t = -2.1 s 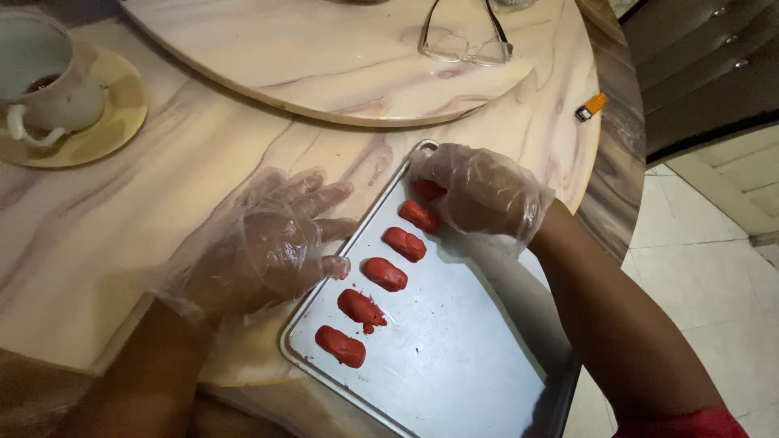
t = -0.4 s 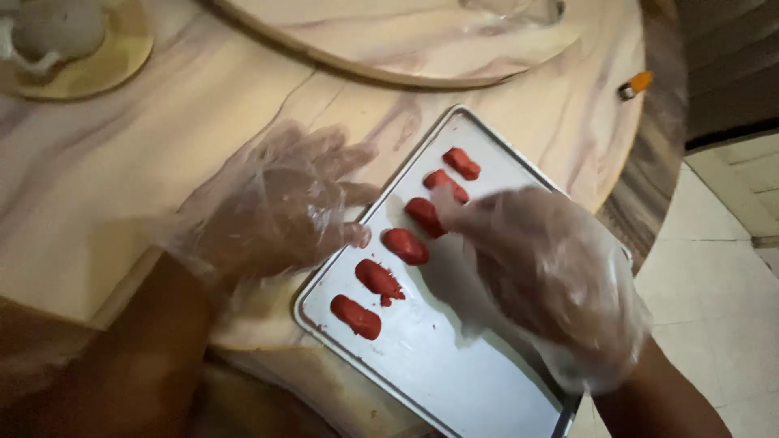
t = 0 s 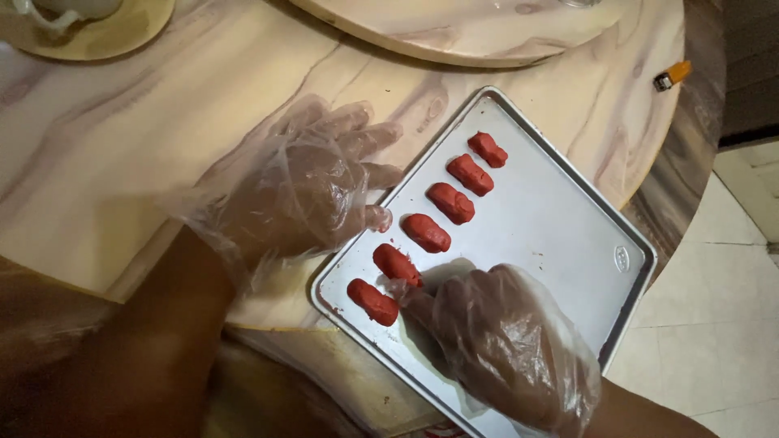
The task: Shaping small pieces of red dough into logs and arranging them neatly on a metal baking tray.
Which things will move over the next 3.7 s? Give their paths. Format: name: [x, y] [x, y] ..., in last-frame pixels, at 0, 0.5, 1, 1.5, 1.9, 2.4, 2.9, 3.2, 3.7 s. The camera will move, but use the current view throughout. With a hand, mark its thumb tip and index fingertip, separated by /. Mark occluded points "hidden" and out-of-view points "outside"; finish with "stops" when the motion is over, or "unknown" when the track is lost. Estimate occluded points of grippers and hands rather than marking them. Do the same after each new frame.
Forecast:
left hand: [327, 103]/[380, 113] [383, 208]/[432, 186] [410, 277]/[415, 273] [399, 274]/[407, 241] [400, 219]/[429, 182] [409, 276]/[459, 225] [409, 157]/[441, 212] [395, 231]/[436, 212] [371, 147]/[429, 194]
right hand: [453, 301]/[418, 308] [460, 308]/[398, 261] [459, 290]/[449, 305] [406, 275]/[423, 301] [426, 324]/[427, 298] [444, 275]/[420, 309] [423, 291]/[406, 306] [442, 293]/[428, 307] [408, 296]/[410, 302]

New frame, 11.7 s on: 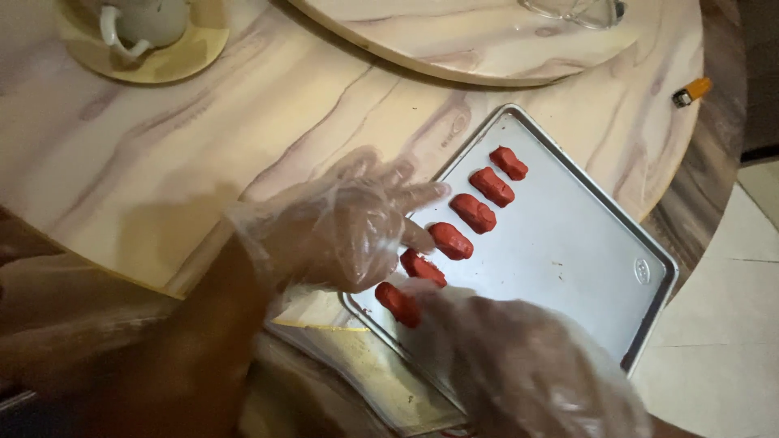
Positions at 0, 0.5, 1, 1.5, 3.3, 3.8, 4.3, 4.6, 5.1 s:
metal baking tray: [514, 280] [514, 280] [514, 280] [514, 280] [478, 295] [480, 297] [481, 284] stops
red dough log: [424, 269] [424, 269] [370, 278] [414, 270] [412, 205] stops
left hand: [376, 180]/[447, 184] [400, 280]/[434, 229] [414, 257]/[439, 247] [432, 244]/[441, 233] [405, 233]/[412, 182] [451, 260]/[477, 182] [458, 250]/[457, 172] [451, 214]/[448, 148] [449, 245]/[448, 174]

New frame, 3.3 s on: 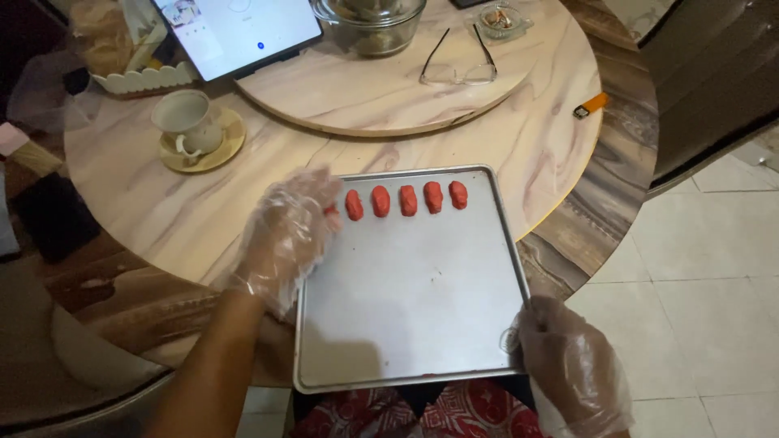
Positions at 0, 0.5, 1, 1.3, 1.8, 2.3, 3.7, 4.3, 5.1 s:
left hand: [321, 206]/[329, 181] [335, 209]/[348, 166] [365, 219]/[353, 170] [357, 197]/[346, 157] [363, 220]/[361, 178] [365, 204]/[361, 162] [401, 215]/[395, 170] [397, 203]/[392, 160] [329, 175]/[311, 189]
right hand: [531, 317]/[517, 344] [526, 290]/[520, 325] [380, 183]/[375, 156] [373, 190]/[375, 175] [382, 200]/[374, 170] [379, 190]/[369, 162] [402, 174]/[412, 162] [404, 195]/[404, 176] [463, 227]/[464, 152]

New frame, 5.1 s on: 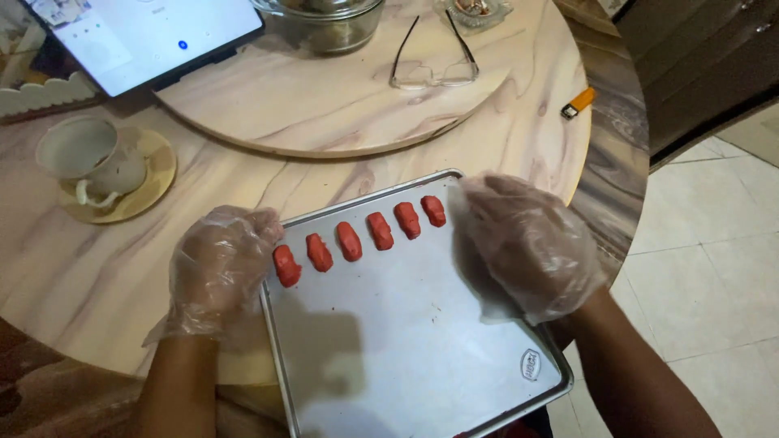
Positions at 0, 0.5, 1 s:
left hand: [288, 229]/[265, 251] [406, 267]/[394, 215] [418, 254]/[406, 204]
right hand: [463, 293]/[459, 199] [425, 241]/[421, 197] [445, 247]/[423, 199]

